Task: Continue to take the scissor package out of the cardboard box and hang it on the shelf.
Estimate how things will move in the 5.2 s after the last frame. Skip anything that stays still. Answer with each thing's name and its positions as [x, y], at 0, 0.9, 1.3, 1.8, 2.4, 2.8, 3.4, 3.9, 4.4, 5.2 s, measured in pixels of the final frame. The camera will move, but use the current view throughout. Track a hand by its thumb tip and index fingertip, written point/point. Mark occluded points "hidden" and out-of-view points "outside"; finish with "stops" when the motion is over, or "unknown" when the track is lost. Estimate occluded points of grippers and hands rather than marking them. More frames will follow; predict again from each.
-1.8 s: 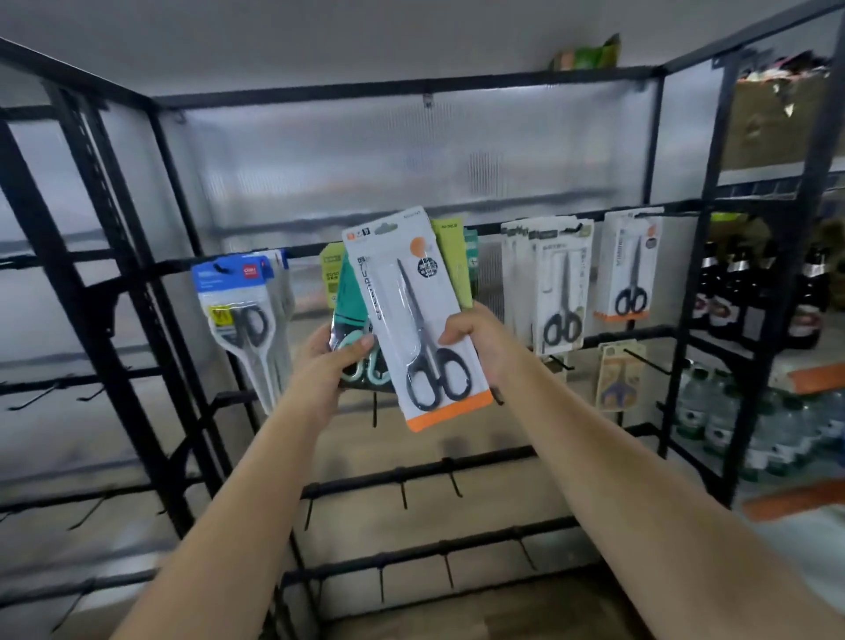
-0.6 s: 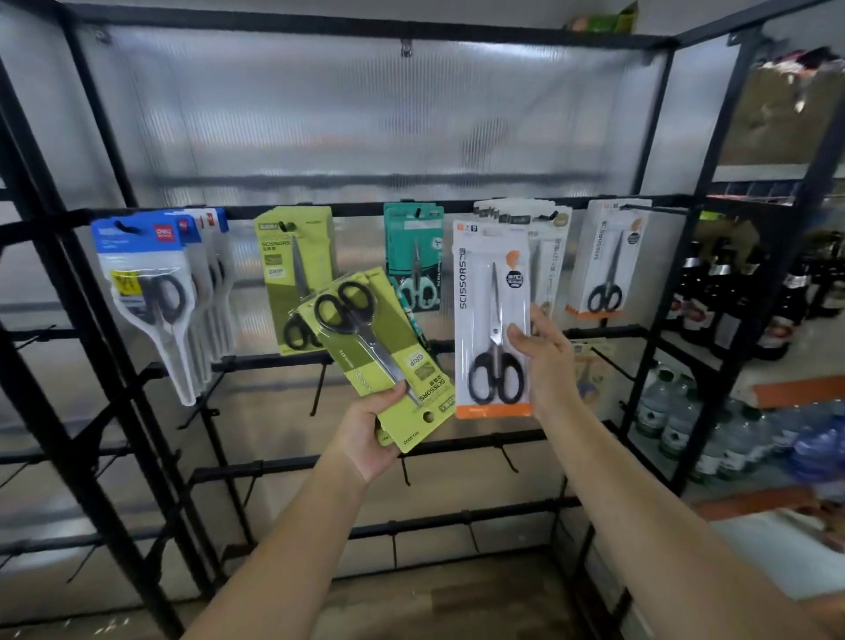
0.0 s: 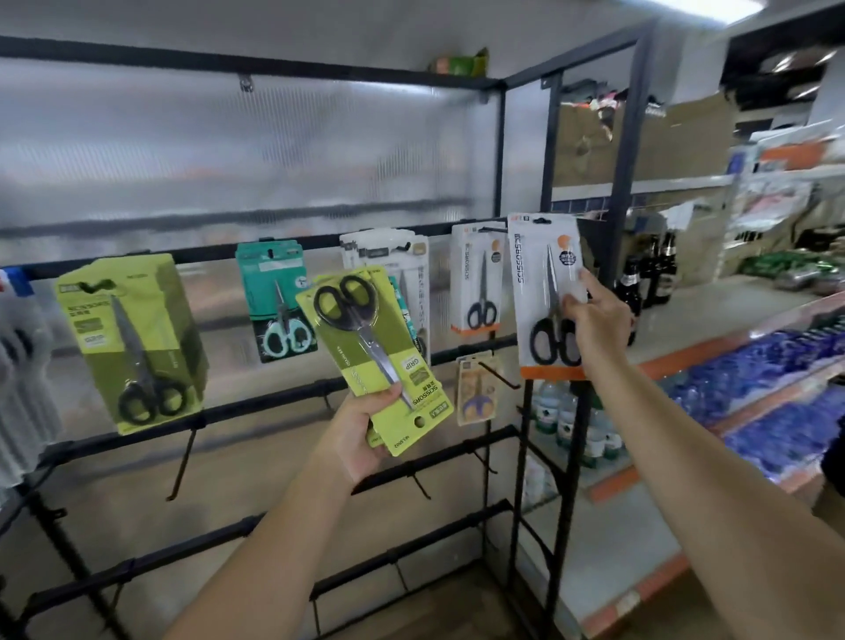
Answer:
white and orange scissors package: [548, 297] [531, 302] [478, 282] [487, 283] stops
lime green scissors package: [378, 359] [383, 339] [371, 344] [316, 391] [210, 452] [138, 421] [108, 366] [91, 355] hidden hidden
lime green scissors package: hidden hidden hidden [259, 379] outside outside outside outside outside outside
teal scissors package: [404, 310] [397, 294] [378, 299] [255, 335] [47, 397] outside outside outside [11, 499] [113, 449]
left hand: [404, 394]/[409, 374] [405, 370]/[409, 359] [390, 376]/[394, 363] [307, 416]/[320, 408] [119, 469]/[102, 455] [11, 542]/[18, 505] outside [28, 550]/[37, 525] [33, 570]/[35, 519] [111, 520]/[103, 481]
right hand: [564, 298]/[579, 271] [552, 294]/[560, 267] [486, 295]/[483, 284] [353, 417]/[354, 409] [257, 420]/[271, 430] [205, 374]/[212, 355] [133, 302]/[107, 271] [39, 567]/[73, 531] [136, 406]/[153, 360] [126, 490]/[136, 410]

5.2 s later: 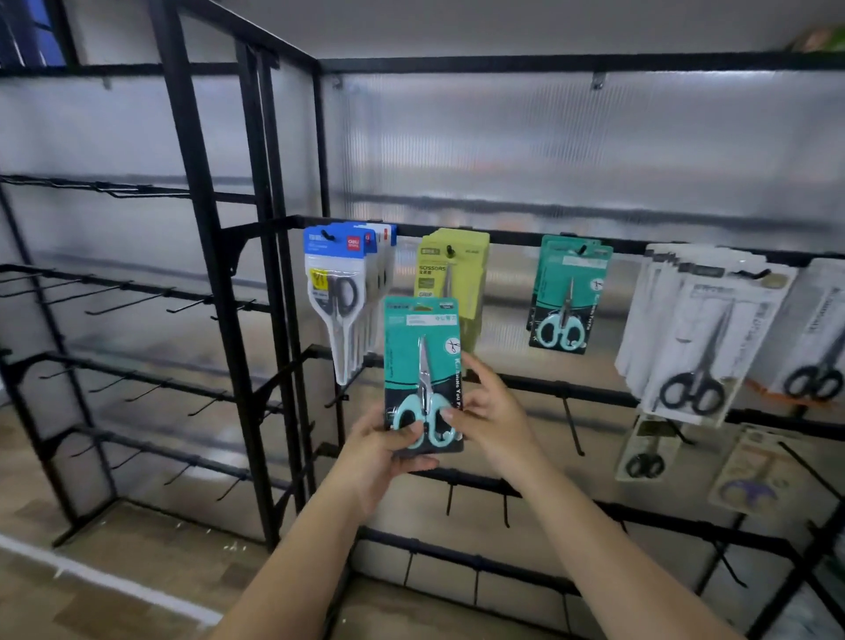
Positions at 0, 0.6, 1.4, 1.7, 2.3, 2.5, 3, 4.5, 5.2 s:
teal scissors package: [422, 375] [578, 305] [566, 290] stops
left hand: [425, 428]/[423, 397] [516, 365]/[518, 335] [481, 397]/[481, 375] [443, 504]/[443, 494] outside outside outside outside outside
right hand: [438, 411]/[456, 354] [604, 323]/[613, 277] [555, 370]/[552, 343] [489, 496]/[481, 474] outside outside outside outside outside

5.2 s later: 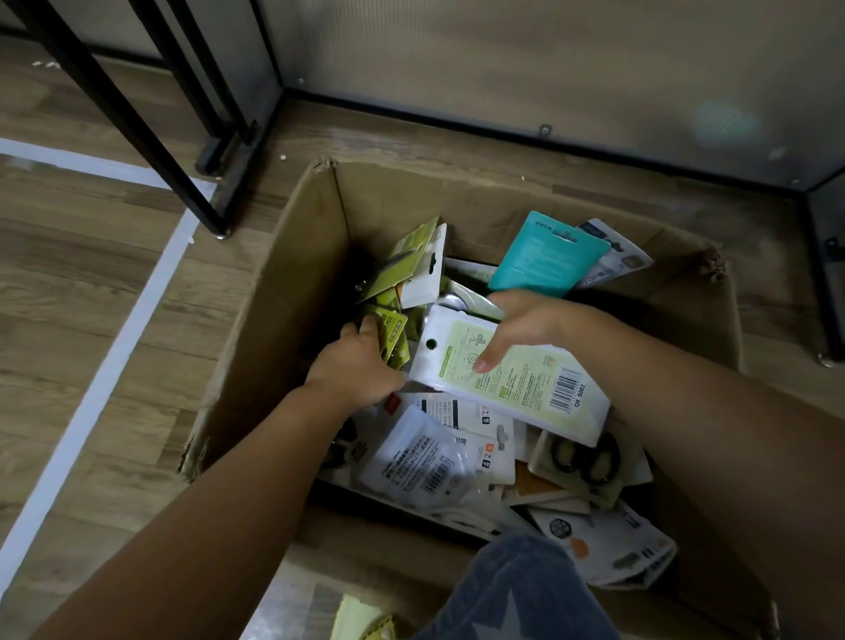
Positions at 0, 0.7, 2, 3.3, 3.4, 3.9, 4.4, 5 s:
white scissors package with tan back label: hidden [421, 361] outside hidden hidden hidden hidden hidden
lime green scissors package: [511, 376] [562, 377] hidden hidden hidden hidden hidden hidden
small lime green scissors package: [465, 298] [491, 257] hidden hidden hidden hidden hidden hidden
left hand: [401, 371]/[372, 313] [379, 354]/[355, 297] outside unknown
right hand: [479, 377]/[471, 340] [510, 357]/[513, 316] unknown

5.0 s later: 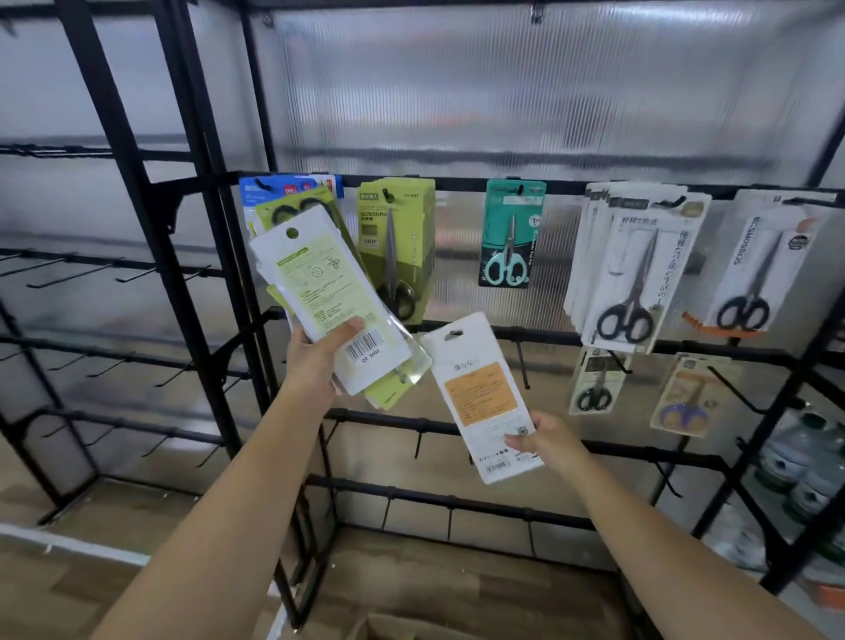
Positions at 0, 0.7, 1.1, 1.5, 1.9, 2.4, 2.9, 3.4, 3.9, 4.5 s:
white scissors package with tan back label: [482, 396] [410, 321] [485, 309] [648, 304] [681, 297] [640, 280] stops
lime green scissors package: [330, 301] [380, 347] [422, 337] [519, 335] [524, 336] [497, 331] [481, 337] [477, 308] [357, 351] [414, 277]
small lime green scissors package: [392, 383] [442, 434] [472, 427] [560, 425] [565, 426] [544, 423] [492, 425] [412, 392] [350, 409] [316, 358]
small lime green scissors package: [298, 211] [368, 231] [405, 241] [513, 237] [520, 238] [491, 233] [422, 261] [352, 289] [282, 285] [286, 253]
left hand: [360, 321]/[336, 301] [420, 371]/[396, 346] [454, 362]/[430, 338] [546, 359]/[522, 333] [550, 362]/[528, 336] [523, 354]/[502, 328] [475, 357]/[474, 346] [416, 376]/[404, 360] [364, 380]/[357, 362] [325, 348]/[321, 328]
right hand: [502, 445]/[500, 425] [426, 374]/[433, 316] [478, 367]/[528, 301] [639, 349]/[710, 305] [686, 317]/[745, 280] [630, 352]/[639, 326] [525, 373]/[533, 375] [527, 364]/[536, 364] [386, 402]/[385, 372] [408, 312]/[426, 275]

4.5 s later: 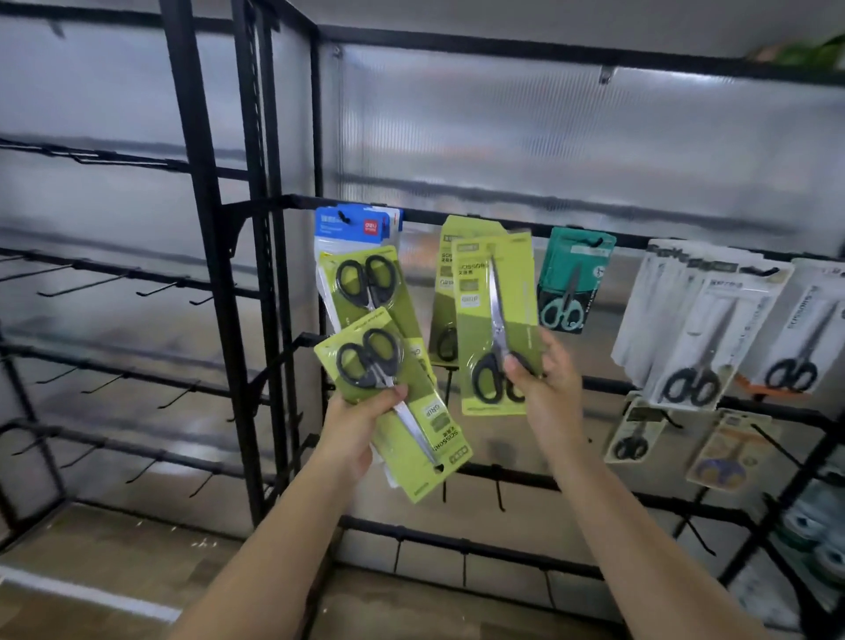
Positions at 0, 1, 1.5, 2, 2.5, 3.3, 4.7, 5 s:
lime green scissors package: [498, 323] [470, 295] stops
small lime green scissors package: [393, 404] [353, 421] [353, 456] [374, 458] [359, 477] [433, 461] [439, 392] [439, 392]
small lime green scissors package: [370, 290] [289, 316] [190, 374] [206, 388] [219, 415] [307, 432] [385, 461] [414, 463]
white and orange scissors package: hidden [351, 485] [307, 464] [314, 500] [322, 396] [338, 542] [337, 434] [332, 467]
white and orange scissors package: hidden hidden [260, 306] [281, 322] [274, 353] [324, 385] [305, 392] [292, 391]
left hand: [404, 393]/[400, 372] [374, 409]/[379, 386] [304, 387]/[324, 381] [318, 423]/[319, 402] [316, 453]/[315, 435] [347, 489]/[350, 473] [316, 437]/[335, 430] [302, 430]/[310, 425]
right hand: [499, 363]/[521, 326] [378, 463]/[395, 434] [403, 473]/[398, 445] [415, 448]/[416, 422] [396, 475]/[411, 463] [454, 424]/[459, 395] [452, 471]/[456, 450] [481, 459]/[481, 440]

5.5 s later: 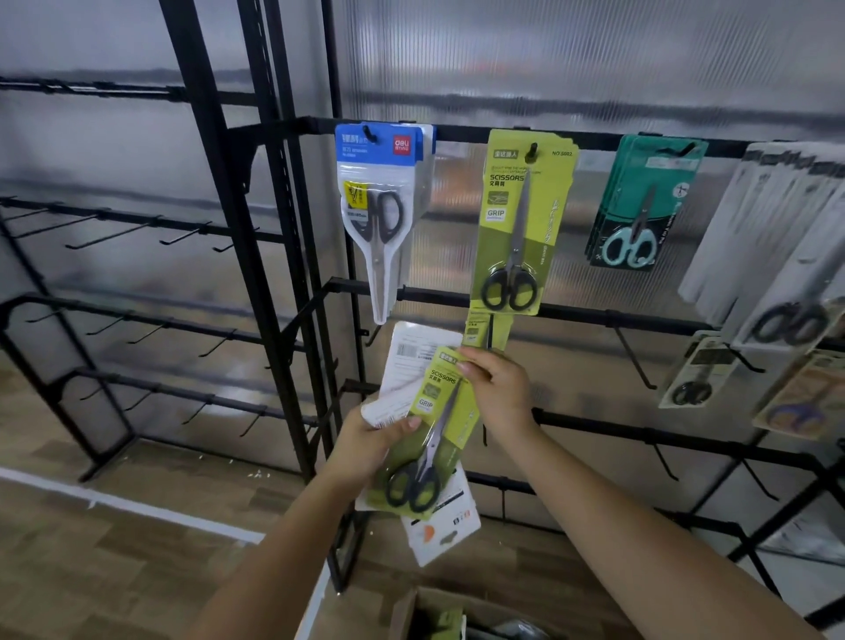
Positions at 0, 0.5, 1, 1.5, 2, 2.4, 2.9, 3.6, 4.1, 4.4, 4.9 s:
small lime green scissors package: [430, 433] [463, 436] [494, 429] [489, 373] [491, 344] stops
white and orange scissors package: [396, 404] [406, 452] [393, 445] [406, 435] [389, 418] [409, 392] [389, 407] [486, 404] [807, 376] outside outside
white and orange scissors package: [420, 356] [402, 354] [375, 349] [373, 345] [346, 334] [403, 400] [349, 426] [423, 387] [654, 332] [785, 343] outside
left hand: [415, 426]/[418, 397] [401, 408]/[399, 389] [383, 393]/[376, 382] [388, 385]/[383, 376] [382, 392]/[376, 379] [378, 406]/[393, 379] [327, 430]/[296, 398] [441, 448]/[449, 425] [637, 401]/[654, 378] [750, 405]/[773, 379] outside
right hand: [459, 365]/[459, 343] [481, 412]/[490, 372] [513, 410]/[524, 364] [488, 370]/[503, 342] [439, 452]/[437, 452] [473, 387]/[433, 424] [418, 451]/[410, 413] [511, 462]/[496, 441] [793, 452]/[757, 411] outside outside

